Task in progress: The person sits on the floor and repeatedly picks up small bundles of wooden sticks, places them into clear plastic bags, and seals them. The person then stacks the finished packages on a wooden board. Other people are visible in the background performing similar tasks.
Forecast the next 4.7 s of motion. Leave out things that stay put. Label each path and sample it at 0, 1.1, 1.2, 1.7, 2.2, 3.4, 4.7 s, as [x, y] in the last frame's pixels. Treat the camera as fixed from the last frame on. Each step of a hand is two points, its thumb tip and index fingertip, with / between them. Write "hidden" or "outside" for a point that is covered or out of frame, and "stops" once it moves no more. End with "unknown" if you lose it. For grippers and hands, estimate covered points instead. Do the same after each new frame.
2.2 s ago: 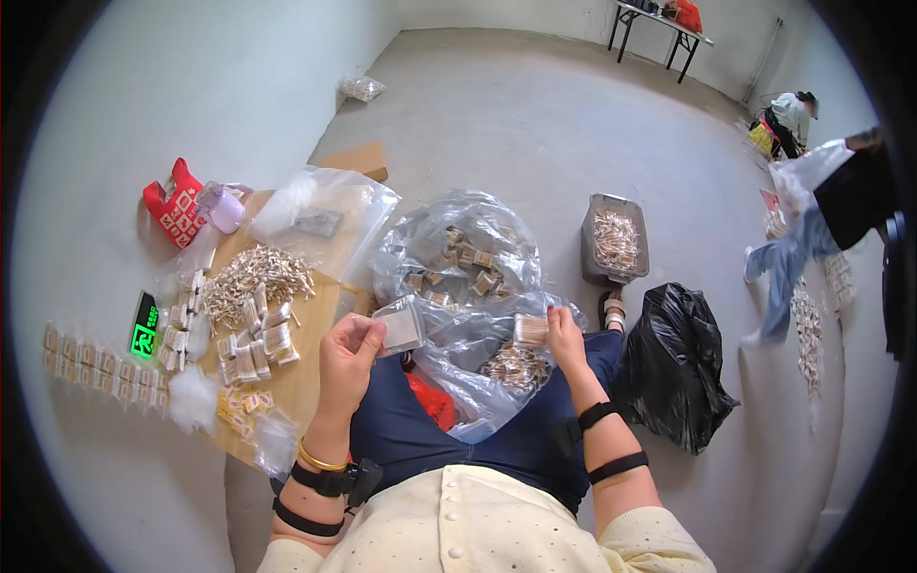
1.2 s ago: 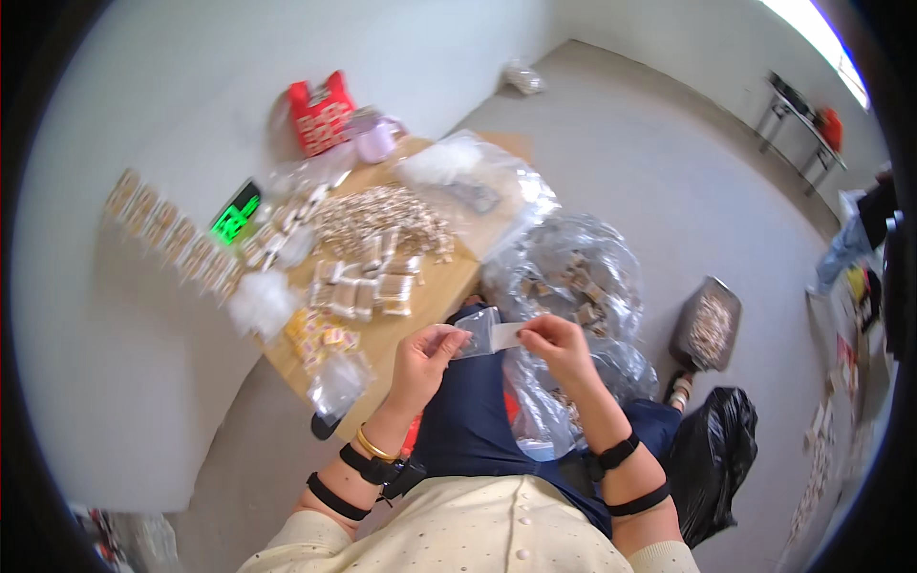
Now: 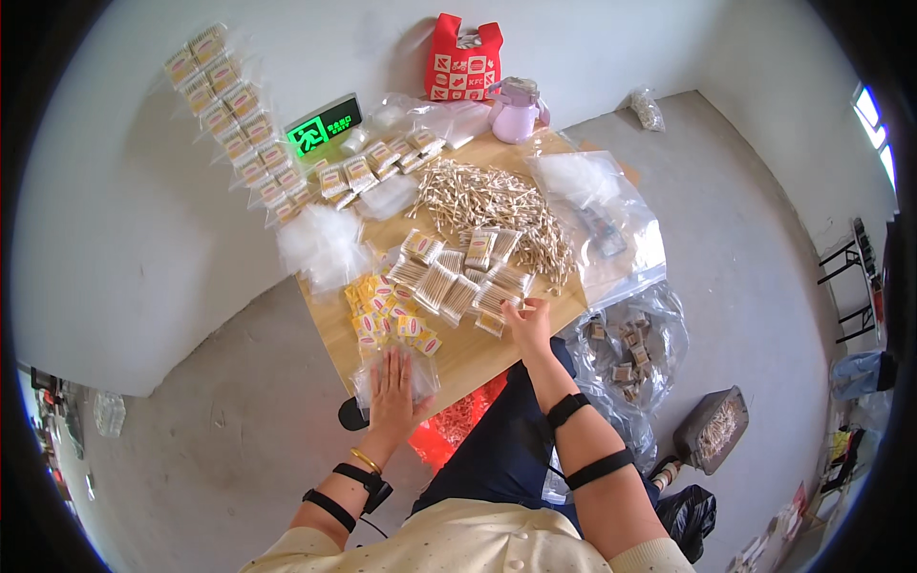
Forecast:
clear cotton swab packet: [497, 301] [612, 432] [619, 441] [666, 456] [673, 483] [677, 475] [668, 478]
left hand: [432, 397]/[404, 355] [601, 437]/[615, 416] [607, 446]/[623, 423] [645, 466]/[669, 413] [661, 493]/[697, 476] [667, 474]/[653, 465] [661, 422]/[657, 427]
right hand: [505, 303]/[522, 304] [627, 437]/[631, 431] [632, 447]/[638, 442] [672, 454]/[669, 448] [656, 462]/[656, 455] [656, 478]/[665, 476] [696, 479]/[691, 475]

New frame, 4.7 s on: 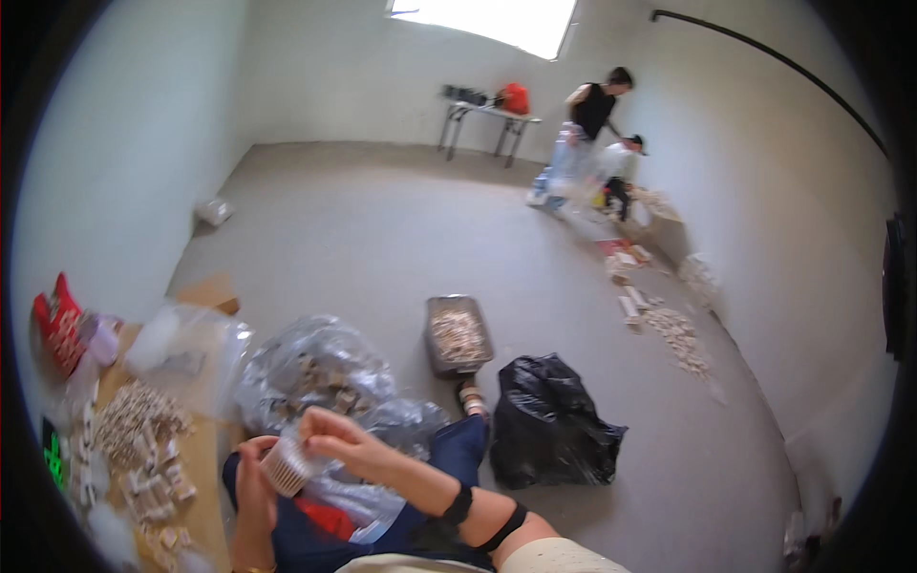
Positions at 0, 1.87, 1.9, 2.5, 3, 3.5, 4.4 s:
clear cotton swab packet: [288, 466] [295, 432] [296, 434] [303, 437] [300, 440] [284, 438] [283, 447]
left hand: [240, 443]/[271, 441] [263, 411]/[264, 432] [264, 411]/[264, 433] [270, 412]/[280, 434] [269, 417]/[271, 437] [250, 412]/[256, 430] [271, 438]/[269, 448]
right hand: [312, 441]/[313, 441] [313, 397]/[304, 408] [314, 396]/[305, 408] [322, 396]/[309, 414] [325, 399]/[310, 418] [303, 404]/[295, 416] [397, 399]/[395, 408]

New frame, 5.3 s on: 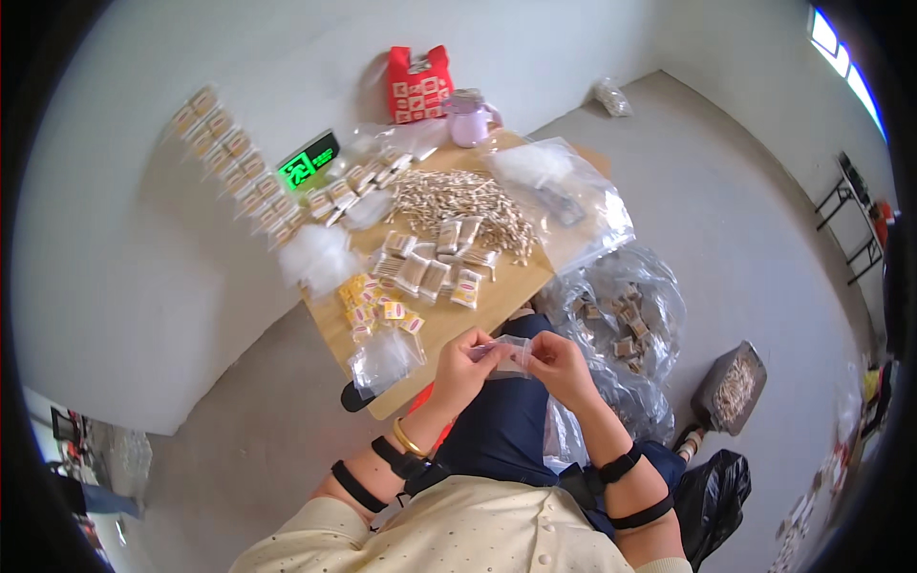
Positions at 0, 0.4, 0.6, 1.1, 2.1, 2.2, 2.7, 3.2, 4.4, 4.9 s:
clear cotton swab packet: [504, 355] [379, 358] [384, 354] [390, 361] hidden hidden hidden hidden hidden hidden
small paper label: [516, 355] [461, 328] hidden hidden hidden hidden hidden hidden hidden hidden
clear cotton swab packet: [467, 288] [467, 288] [467, 288] [465, 286] [534, 332] [551, 338] [609, 351] [599, 368] [606, 342] [643, 398]
left hand: [506, 344]/[497, 352] [397, 352]/[389, 354] [388, 360]/[358, 339] [423, 381]/[400, 346] [527, 348]/[536, 320] [539, 355]/[551, 326] [585, 370]/[613, 353] [601, 382]/[587, 308] [618, 355]/[599, 309] [632, 399]/[652, 354]
right hand: [521, 357]/[525, 357] [464, 327]/[466, 327] [440, 324]/[439, 315] [467, 321]/[460, 287] [556, 357]/[568, 324] [573, 361]/[590, 325] [601, 398]/[613, 381] [625, 382]/[631, 376] [615, 374]/[617, 367] [617, 382]/[615, 363]

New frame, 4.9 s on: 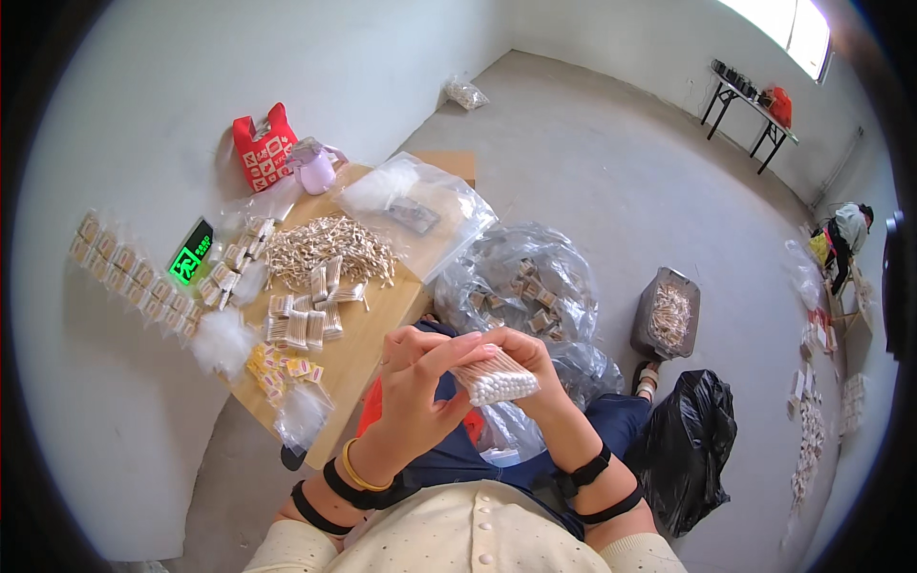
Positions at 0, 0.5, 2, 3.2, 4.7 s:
clear cotton swab packet: [494, 377] [481, 338] [469, 340] [484, 336] [481, 360]
small paper label: hidden hidden [472, 342] [490, 336] [491, 362]
left hand: [492, 380]/[473, 333] [474, 363]/[451, 335] [443, 322]/[435, 342] [472, 318]/[455, 329] [469, 360]/[454, 336]
right hand: [479, 367]/[472, 350] [494, 363]/[502, 361] [504, 313]/[499, 315] [524, 303]/[508, 313] [521, 359]/[513, 354]

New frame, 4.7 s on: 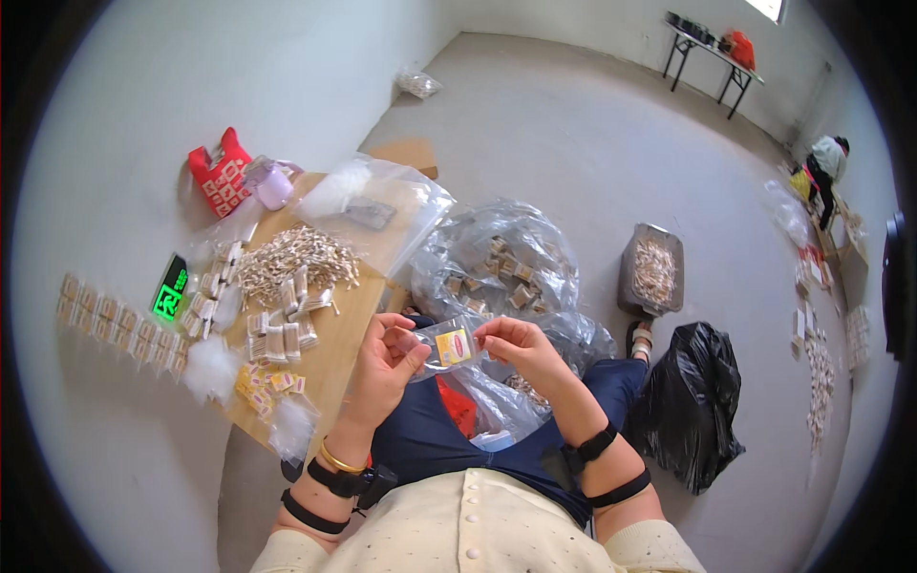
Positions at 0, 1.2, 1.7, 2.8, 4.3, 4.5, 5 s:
clear cotton swab packet: [443, 347] [288, 419] [303, 425] hidden hidden hidden hidden
small paper label: [453, 347] [337, 373] hidden hidden hidden hidden hidden
clear cotton swab packet: [291, 341] [291, 341] [290, 341] [328, 357] [402, 338] [404, 348] [405, 360]
left hand: [428, 349]/[410, 326] [289, 423]/[272, 417] [338, 425]/[300, 409] [368, 368]/[336, 315] [422, 362]/[413, 360] [421, 366]/[416, 363] [424, 374]/[419, 369]
right hand: [485, 339]/[477, 336] [340, 373]/[344, 366] [312, 367]/[307, 351] [395, 343]/[390, 334] [426, 378]/[433, 369] [427, 385]/[436, 376] [432, 388]/[438, 381]

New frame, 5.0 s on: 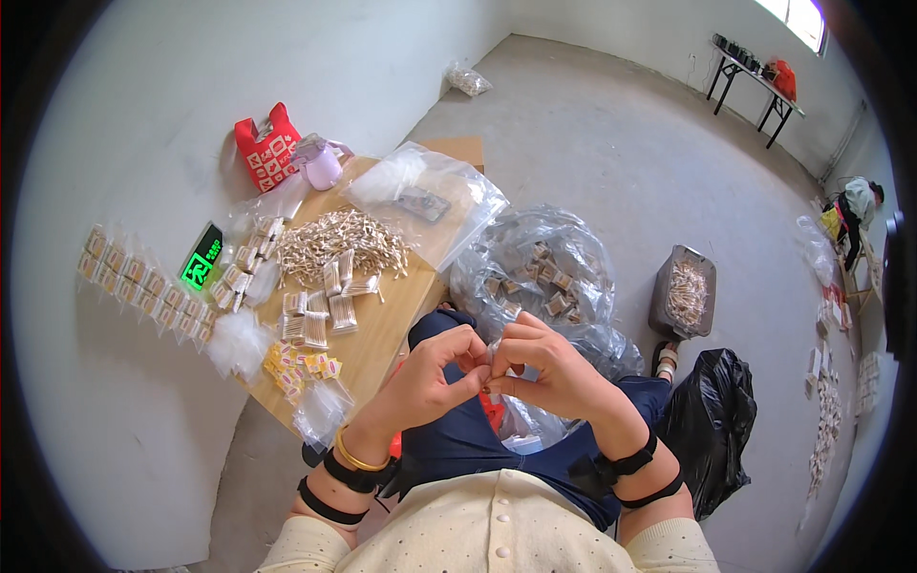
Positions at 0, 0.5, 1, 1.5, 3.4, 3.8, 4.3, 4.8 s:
clear cotton swab packet: [489, 358] [477, 350] [469, 329] [470, 321] [466, 344] [408, 364] [313, 405] [322, 410]
small paper label: hidden [458, 350] [467, 329] [470, 321] [478, 340] [435, 352] [348, 367] [334, 370]
left hand: [487, 372]/[482, 367] [434, 322]/[460, 322] [436, 299]/[459, 324] [443, 294]/[442, 321] [469, 341]/[450, 317] [410, 352]/[405, 347] [317, 400]/[304, 398] [365, 409]/[331, 388]
right hand: [493, 387]/[502, 380] [518, 352]/[515, 351] [493, 299]/[501, 297] [499, 285]/[496, 297] [599, 350]/[604, 349] [452, 342]/[454, 346] [360, 362]/[364, 357] [339, 349]/[329, 327]

